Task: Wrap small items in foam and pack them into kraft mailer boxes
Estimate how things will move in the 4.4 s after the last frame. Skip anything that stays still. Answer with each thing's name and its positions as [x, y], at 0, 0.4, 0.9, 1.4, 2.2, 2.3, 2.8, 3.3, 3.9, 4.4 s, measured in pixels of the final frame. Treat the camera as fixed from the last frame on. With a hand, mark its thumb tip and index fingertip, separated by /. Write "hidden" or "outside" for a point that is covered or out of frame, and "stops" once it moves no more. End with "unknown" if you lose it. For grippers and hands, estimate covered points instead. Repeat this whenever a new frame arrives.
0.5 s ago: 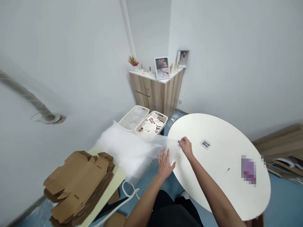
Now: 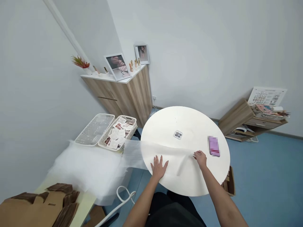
small clear case of press-on nails: [178, 135] [178, 135] [178, 135] [178, 135] [179, 133] [179, 132] [167, 155] [167, 157] [169, 163] hidden
white foam sheet: [159, 158] [169, 157] [169, 146] [165, 143] [166, 143] [166, 143] [166, 143] [165, 149] stops
left hand: [167, 162]/[161, 156] [174, 161]/[167, 150] [168, 154]/[167, 140] [164, 148]/[163, 140] [172, 163]/[166, 149] [171, 163]/[166, 149] [164, 177]/[165, 167] [164, 171]/[166, 172] [162, 166]/[165, 161] [165, 169]/[170, 160]
right hand: [196, 153]/[197, 155] [199, 158]/[199, 160] [193, 160]/[193, 162] [180, 156]/[180, 159] [181, 137]/[181, 130] [180, 137]/[181, 129] [172, 159]/[165, 150] [174, 176]/[173, 167] [176, 159]/[178, 162] [174, 162]/[172, 156]

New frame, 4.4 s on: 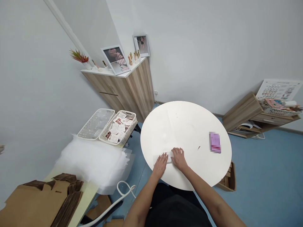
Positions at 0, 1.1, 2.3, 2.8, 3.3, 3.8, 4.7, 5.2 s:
white foam sheet: [165, 145] [163, 144] [164, 144] [165, 153] [163, 148] [163, 148] [165, 156] [165, 153]
left hand: [163, 164]/[169, 155] [161, 150]/[161, 148] [163, 155]/[165, 147] [165, 165]/[165, 158] [158, 151]/[157, 154] [156, 154]/[160, 144] [163, 162]/[165, 156] [161, 151]/[162, 151]
right hand: [173, 157]/[170, 152] [169, 150]/[166, 147] [167, 155]/[165, 147] [169, 165]/[166, 157] [167, 149]/[167, 148] [167, 148]/[165, 143] [170, 162]/[166, 156] [170, 152]/[169, 151]

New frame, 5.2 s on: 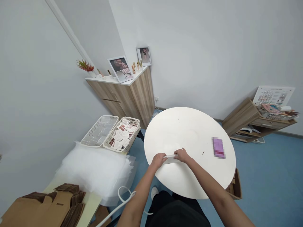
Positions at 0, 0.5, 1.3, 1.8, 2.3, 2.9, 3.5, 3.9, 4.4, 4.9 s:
white foam sheet: [170, 159] [169, 155] [168, 152] [165, 152] [165, 151] [169, 147] [169, 147] [170, 145] [170, 146] [169, 141]
left hand: [166, 158]/[167, 157] [167, 163]/[171, 156] [168, 167]/[171, 157] [163, 164]/[166, 156] unknown
right hand: [175, 158]/[174, 157] [173, 152]/[172, 151] [176, 157]/[176, 156] [170, 168]/[168, 156] [168, 170]/[167, 157] [175, 164]/[170, 156] [176, 153]/[171, 148] [176, 151]/[171, 145] [177, 155]/[171, 147] [174, 151]/[170, 144]

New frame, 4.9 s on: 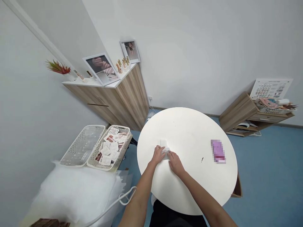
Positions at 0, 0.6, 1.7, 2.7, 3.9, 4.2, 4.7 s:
white foam sheet: [165, 151] [164, 149] [165, 145] stops
kraft cardboard mailer box: hidden hidden hidden outside outside outside [182, 172]
left hand: [164, 153]/[165, 148] [163, 159]/[164, 151] [164, 153]/[165, 145] outside outside outside [172, 167]/[181, 161]
right hand: [172, 161]/[167, 154] [167, 157]/[164, 153] [170, 142]/[170, 145] outside outside [55, 223]/[57, 220] [195, 157]/[188, 156]

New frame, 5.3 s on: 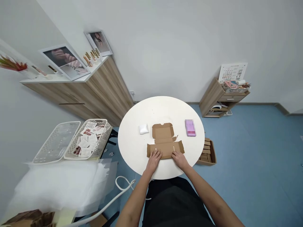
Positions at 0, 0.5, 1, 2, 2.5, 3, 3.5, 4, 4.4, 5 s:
left hand: [158, 157]/[163, 153] [166, 156]/[169, 154] [167, 156]/[170, 156] [168, 155]/[164, 142] stops
right hand: [174, 156]/[172, 158] [172, 153]/[172, 155] [172, 135]/[173, 134] [175, 142]/[174, 143] [177, 147]/[175, 144] [175, 150]/[175, 150] [177, 147]/[178, 147] [175, 145]/[174, 149] [171, 147]/[174, 147] [173, 147]/[173, 145]

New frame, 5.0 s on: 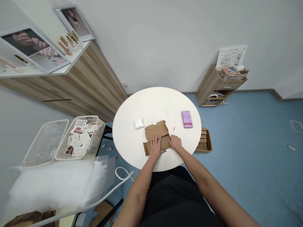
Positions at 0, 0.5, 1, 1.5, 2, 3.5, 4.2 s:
white foam sheet: [139, 123] [139, 123] [139, 123] [139, 123] [139, 123] [142, 125] [160, 134]
kraft cardboard mailer box: [158, 137] [159, 137] [159, 137] [160, 137] [160, 137] [160, 130] [160, 129]
left hand: [166, 150]/[160, 135] [162, 149]/[157, 136] [148, 147]/[150, 146] [154, 142]/[154, 146] [155, 145]/[152, 146] [142, 124]/[137, 125] [162, 136]/[158, 131]
right hand: [170, 140]/[170, 139] [164, 150]/[160, 136] [165, 151]/[161, 136] [164, 150]/[161, 135] [164, 150]/[161, 136] [162, 143]/[160, 129] [163, 143]/[161, 127]

